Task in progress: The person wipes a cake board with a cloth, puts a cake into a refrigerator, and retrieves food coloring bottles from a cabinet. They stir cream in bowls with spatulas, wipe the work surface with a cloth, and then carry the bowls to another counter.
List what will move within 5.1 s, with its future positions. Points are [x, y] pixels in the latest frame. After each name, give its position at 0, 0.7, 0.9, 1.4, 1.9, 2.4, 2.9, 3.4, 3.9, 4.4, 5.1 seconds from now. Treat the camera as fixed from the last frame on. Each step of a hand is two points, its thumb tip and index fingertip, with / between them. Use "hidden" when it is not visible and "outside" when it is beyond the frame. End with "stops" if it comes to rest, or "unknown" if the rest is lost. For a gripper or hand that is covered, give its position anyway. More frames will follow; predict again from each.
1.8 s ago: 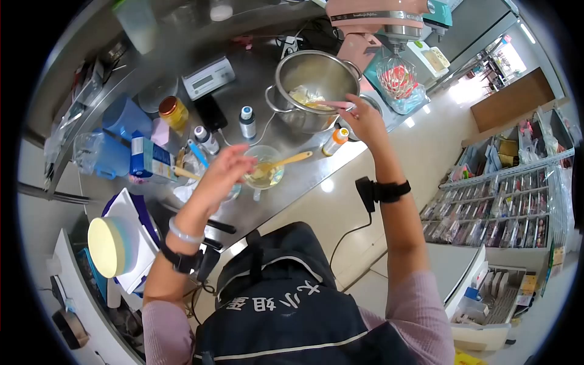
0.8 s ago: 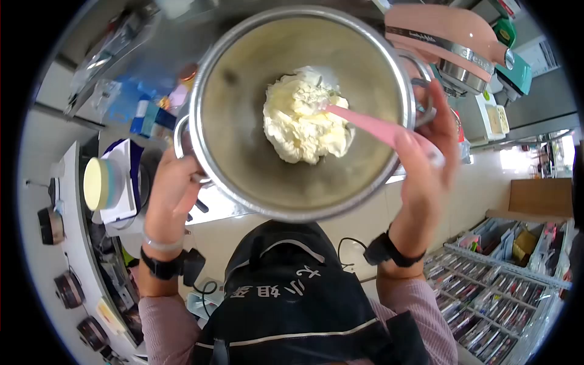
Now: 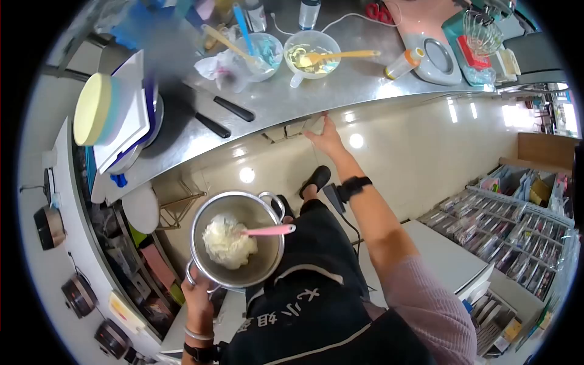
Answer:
steel mixing bowl of cream: [237, 239] [292, 180] [325, 153] [369, 109] [363, 97] hidden hidden hidden hidden hidden hidden
pink spatula: [265, 231] [311, 182] [341, 157] [383, 110] hidden hidden hidden hidden hidden hidden hidden
stainless steel refrigerator door: [351, 113] [387, 160] [395, 171] [406, 165] [410, 153] [408, 152] [389, 151] [355, 116] stops
clear measuring cup with yellow cream: [311, 56] [311, 56] [311, 56] [311, 56] [311, 56] [311, 56] [311, 56] [311, 56] [311, 56] [317, 63] [319, 68]
yellow spatula: [339, 56] [339, 56] [339, 56] [339, 56] [339, 56] [339, 56] [339, 56] [339, 56] [337, 54] [342, 58] [338, 84]
left hand: [207, 279]/[205, 258] [261, 201]/[259, 186] [297, 164]/[295, 151] [350, 117]/[350, 110] [344, 93]/[348, 91] [354, 111]/[357, 114] [329, 180]/[331, 179] [216, 136]/[218, 127] [282, 86]/[281, 84] [304, 85]/[298, 90] [297, 87]/[290, 97]
right hand: [303, 130]/[320, 117] [369, 209]/[372, 216] [393, 225]/[397, 228] [408, 232]/[416, 231] [418, 232]/[422, 233] [409, 234]/[416, 234] [370, 206]/[372, 210] [335, 150]/[341, 144] [360, 45]/[351, 31] [371, 55]/[361, 50] [361, 79]/[350, 89]

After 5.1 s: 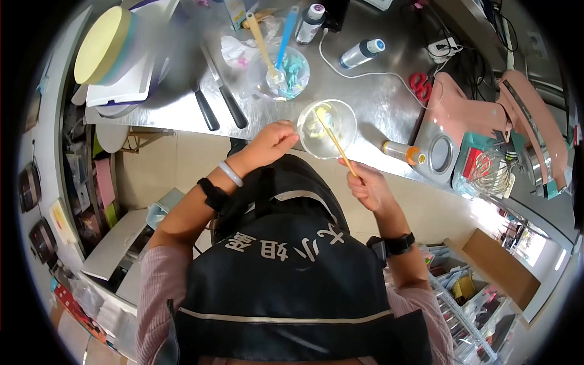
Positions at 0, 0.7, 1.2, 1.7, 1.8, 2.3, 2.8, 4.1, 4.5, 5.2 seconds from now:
clear measuring cup with yellow cream: [327, 129] [197, 218] [150, 259] [197, 203] [241, 174] [331, 126] [336, 117] [337, 108] stops
yellow spatula: [336, 143] [215, 180] [190, 237] [286, 118] [304, 89] [343, 95] [373, 157] [307, 93] [353, 123] [352, 129]
left hand: [297, 136]/[286, 140] [179, 213]/[169, 221] [146, 268]/[151, 275] [177, 214]/[179, 225] [212, 184]/[210, 198] [304, 134]/[297, 141] [307, 122]/[301, 130] [274, 118]/[269, 116] [260, 92]/[254, 104] [345, 55]/[342, 32]
right hand: [354, 160]/[340, 161] [228, 173]/[211, 176] [188, 248]/[191, 249] [293, 163]/[288, 147] [320, 133]/[318, 118] [371, 122]/[369, 111] [402, 178]/[397, 167] [335, 112]/[334, 100] [373, 136]/[370, 130] [369, 49]/[377, 38]

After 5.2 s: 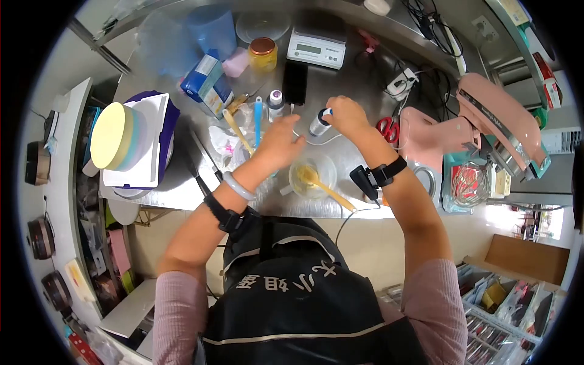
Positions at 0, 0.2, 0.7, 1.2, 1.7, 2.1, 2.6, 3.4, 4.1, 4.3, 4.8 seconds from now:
blue food coloring bottle: [321, 121] [322, 117] [343, 132] [298, 210] [294, 212] [313, 189] [346, 115] [339, 110] stops
left hand: [301, 135]/[297, 114] [318, 144]/[310, 126] [327, 149]/[309, 116] [283, 236]/[294, 219] [269, 247]/[282, 211] [280, 227]/[286, 190] [205, 186]/[211, 182] [128, 205]/[128, 195] [116, 199]/[115, 198] [118, 199]/[118, 199] [112, 193]/[115, 188]
right hand: [325, 119]/[330, 105] [324, 118]/[324, 105] [333, 140]/[337, 108] [322, 202]/[307, 183] [300, 222]/[291, 180] [301, 200]/[307, 178] [342, 107]/[356, 106] [229, 162]/[239, 142] [144, 189]/[160, 161] [145, 188]/[161, 160] [142, 201]/[154, 174]

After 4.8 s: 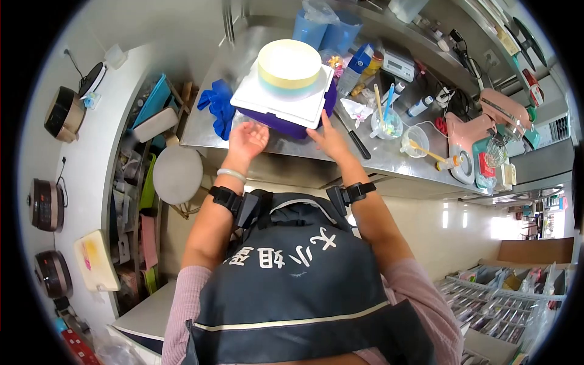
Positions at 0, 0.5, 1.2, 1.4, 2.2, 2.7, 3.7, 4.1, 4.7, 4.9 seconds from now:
pastel layered cake on white board: [288, 70] [285, 70] [286, 70] [286, 70] [284, 72] [281, 76] [279, 81] [279, 81] [283, 73] [284, 70]
white sticker backing strip: hidden hidden hidden hidden hidden hidden outside outside [467, 38] [429, 104]
left hand: [250, 120]/[254, 117] [249, 127]/[251, 125] [255, 122]/[258, 124] [258, 120]/[260, 121] [254, 102]/[248, 100] [252, 104]/[242, 103] [258, 109]/[251, 104] [261, 109]/[254, 103] [269, 113]/[265, 109] [276, 121]/[273, 119]
right hand: [308, 128]/[324, 109] [299, 148]/[305, 126] [304, 143]/[309, 125] [311, 145]/[314, 130] [363, 111]/[360, 109] [396, 60]/[396, 60] outside outside [488, 47]/[491, 47] [479, 129]/[475, 119]

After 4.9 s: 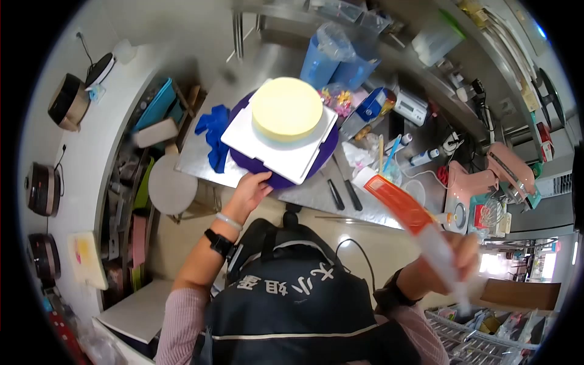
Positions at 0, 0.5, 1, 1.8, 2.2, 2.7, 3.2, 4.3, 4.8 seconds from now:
orange sticker label: [397, 203] [231, 239] [255, 278] [251, 199] [239, 195] [252, 196] [255, 217] [275, 214] [278, 207]
white sticker backing strip: [420, 228] [255, 257] [275, 290] [264, 204] [253, 201] [263, 205] [257, 217] [277, 220] [282, 215]
left hand: [268, 171]/[266, 167] [266, 184]/[264, 181] [279, 186]/[278, 184] [282, 190]/[292, 184] [257, 200]/[262, 197] [263, 203]/[265, 193] [255, 209]/[270, 209] [261, 193]/[272, 196] [265, 185]/[273, 185]
right hand: [460, 270]/[460, 260] [286, 271]/[278, 266] [325, 293]/[307, 280] [291, 209]/[283, 198] [276, 205]/[269, 196] [267, 195]/[260, 182] [271, 210]/[270, 208] [273, 202]/[271, 196] [282, 198]/[281, 194]

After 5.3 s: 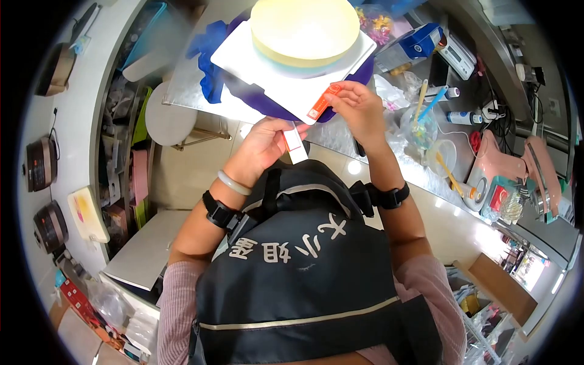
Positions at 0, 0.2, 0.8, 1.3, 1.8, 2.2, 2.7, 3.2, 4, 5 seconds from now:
pastel layered cake on white board: [304, 35] [304, 35] [304, 35] [304, 35] [304, 35] [304, 35] [304, 35] [304, 35] [315, 29] [444, 229]
orange sticker label: [322, 103] [322, 98] [323, 97] [321, 98] [322, 98] [323, 99] [337, 80] [341, 81] [346, 83] [443, 262]
white sticker backing strip: [296, 146] [301, 144] [302, 144] [303, 144] [304, 143] [307, 144] [228, 168] [205, 233] hidden hidden
left hand: [291, 120]/[298, 114] [303, 113]/[306, 113] [310, 106]/[304, 112] [311, 105]/[305, 113] [312, 105]/[306, 113] [314, 110]/[309, 111] [227, 170]/[229, 166] [208, 237]/[209, 237] [198, 114]/[199, 98] [398, 286]/[410, 248]
right hand: [330, 94]/[333, 84] [327, 92]/[332, 79] [325, 91]/[331, 78] [332, 84]/[333, 78] [333, 81]/[334, 76] [333, 80]/[339, 75] [332, 91]/[333, 84] [337, 94]/[347, 81] [335, 94]/[348, 95] [440, 282]/[448, 257]

